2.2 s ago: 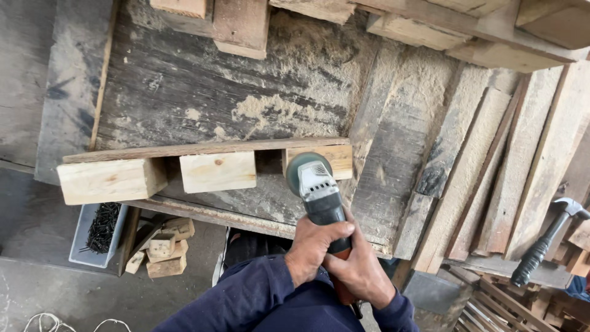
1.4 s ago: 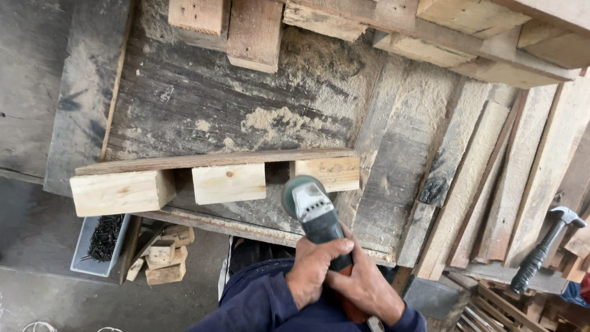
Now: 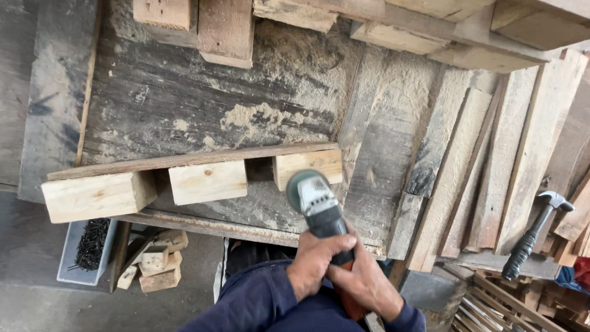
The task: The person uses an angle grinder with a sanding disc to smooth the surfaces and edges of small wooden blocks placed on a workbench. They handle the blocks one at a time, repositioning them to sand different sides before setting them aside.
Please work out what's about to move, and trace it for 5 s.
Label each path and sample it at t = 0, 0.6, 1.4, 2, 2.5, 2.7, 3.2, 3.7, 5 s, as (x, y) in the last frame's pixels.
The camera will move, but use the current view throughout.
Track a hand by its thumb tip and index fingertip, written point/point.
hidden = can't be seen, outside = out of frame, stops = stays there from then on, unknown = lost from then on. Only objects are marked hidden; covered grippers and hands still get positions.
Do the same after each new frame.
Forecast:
angle grinder with sanding disc: (328, 229) (339, 217) (346, 209) (369, 183) (380, 190) (387, 190) (362, 215) (352, 233) (346, 209)
left hand: (351, 238)/(348, 228) (360, 235)/(354, 225) (369, 215)/(365, 208) (391, 195)/(387, 191) (406, 196)/(400, 191) (412, 203)/(405, 198) (385, 226)/(382, 221) (377, 243)/(374, 234) (367, 220)/(360, 211)
right hand: (325, 263)/(343, 212) (337, 259)/(355, 210) (342, 238)/(362, 194) (362, 219)/(378, 188) (378, 223)/(393, 186) (384, 226)/(396, 189) (360, 250)/(375, 213) (346, 263)/(368, 223) (347, 245)/(361, 192)

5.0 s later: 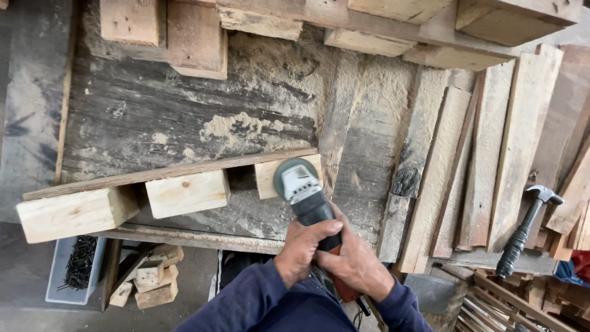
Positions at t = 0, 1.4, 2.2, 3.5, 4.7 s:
angle grinder with sanding disc: (316, 216) (329, 240) (364, 262) (375, 296) outside
wooden plank with three attached blocks: (185, 189) (185, 189) (185, 189) (130, 211) (210, 173)
left hand: (337, 225)/(332, 216) (349, 251)/(345, 241) (365, 312)/(345, 260) outside/(61, 280) (215, 214)/(197, 143)
right hand: (317, 252)/(333, 198) (327, 274)/(346, 224) (352, 285)/(361, 256) (356, 331)/(355, 288) outside/(315, 330)

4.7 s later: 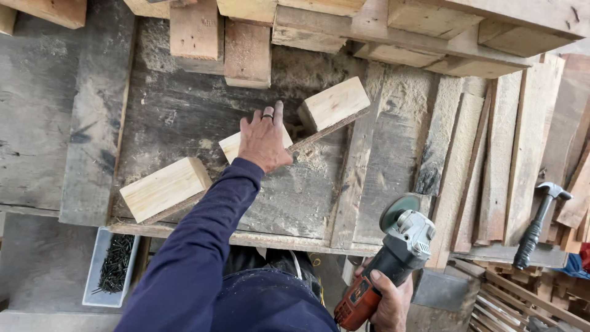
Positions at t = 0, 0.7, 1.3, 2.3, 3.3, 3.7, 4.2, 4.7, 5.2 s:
angle grinder with sanding disc: (392, 261) (380, 236) (390, 250) (396, 248) (318, 250) (335, 247) (364, 240) (383, 234) (383, 254)
wooden plank with three attached blocks: (253, 152) (244, 175) (232, 164) (240, 196) (245, 191) stops
left hand: (289, 162)/(279, 99) (261, 194)/(262, 147) (267, 186)/(260, 135) (291, 213)/(278, 157) (338, 253)/(333, 245) (355, 251)/(351, 245) (384, 244)/(377, 238) (403, 239)/(397, 235) (399, 264)/(395, 251)
right hand: (377, 271)/(379, 257) (364, 252)/(367, 233) (376, 264)/(376, 246) (380, 269)/(387, 242) (311, 270)/(320, 240) (327, 266)/(335, 240) (356, 259)/(363, 236) (376, 251)/(380, 227) (376, 278)/(381, 246)

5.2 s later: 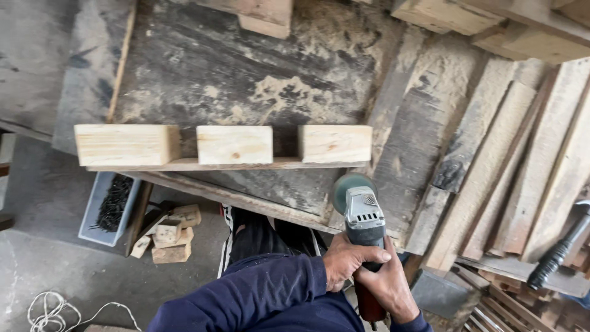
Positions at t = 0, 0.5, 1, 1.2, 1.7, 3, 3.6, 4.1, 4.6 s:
angle grinder with sanding disc: (367, 240) (197, 228) (104, 221) (110, 222) (152, 221) (248, 221) (310, 223) (379, 228) (357, 250)
left hand: (382, 253)/(382, 239) (205, 239)/(211, 224) (112, 220)/(125, 211) (116, 221)/(129, 212) (164, 223)/(172, 215) (264, 225)/(267, 217) (326, 229)/(326, 223) (401, 242)/(398, 236) (352, 274)/(346, 239)
right hand: (354, 264)/(368, 232) (192, 269)/(216, 214) (100, 262)/(124, 203) (108, 263)/(134, 204) (146, 263)/(172, 213) (245, 261)/(258, 213) (308, 260)/(318, 222) (369, 262)/(381, 238) (346, 257)/(359, 243)

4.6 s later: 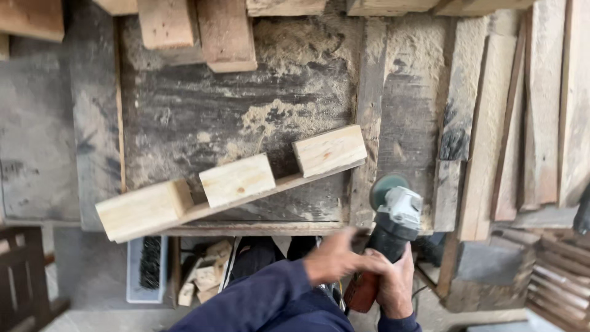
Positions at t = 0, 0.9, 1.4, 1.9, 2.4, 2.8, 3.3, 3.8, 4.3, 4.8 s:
angle grinder with sanding disc: (387, 240) (373, 313) outside outside outside outside (328, 322) (334, 322) outside outside
wooden plank with three attached blocks: (236, 184) (248, 220) (271, 185) (284, 207) (283, 211) (280, 208) (278, 206) (280, 207) stops
left hand: (386, 265)/(372, 232) (261, 248)/(262, 186) (272, 229)/(313, 189) (360, 252)/(341, 244) (354, 252)/(336, 245) (351, 249)/(335, 242) (348, 248)/(334, 241) (351, 250)/(335, 244) (352, 251)/(336, 245) (354, 252)/(340, 246)
right hand: (377, 249)/(387, 232) (358, 324)/(359, 300) outside outside/(333, 329) outside/(320, 322) outside/(325, 318) (331, 322)/(322, 310) (335, 325)/(328, 312) outside/(330, 317) outside/(327, 321)

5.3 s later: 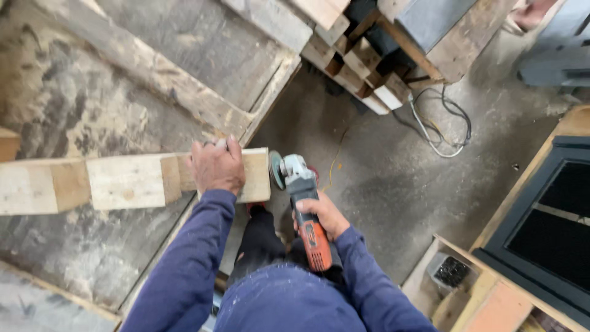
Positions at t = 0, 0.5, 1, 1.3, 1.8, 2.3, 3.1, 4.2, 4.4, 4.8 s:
angle grinder with sanding disc: (305, 205) (301, 227) (300, 239) (303, 235) (310, 220) (308, 206) (306, 198) (303, 236) (303, 234) (309, 224)
right hand: (300, 204)/(297, 201) (296, 232)/(293, 221) (295, 242)/(291, 233) (298, 235)/(294, 227) (307, 218)/(300, 211) (305, 209)/(299, 208) (304, 201)/(296, 205) (298, 237)/(293, 228) (299, 235)/(293, 227) (305, 225)/(300, 221)

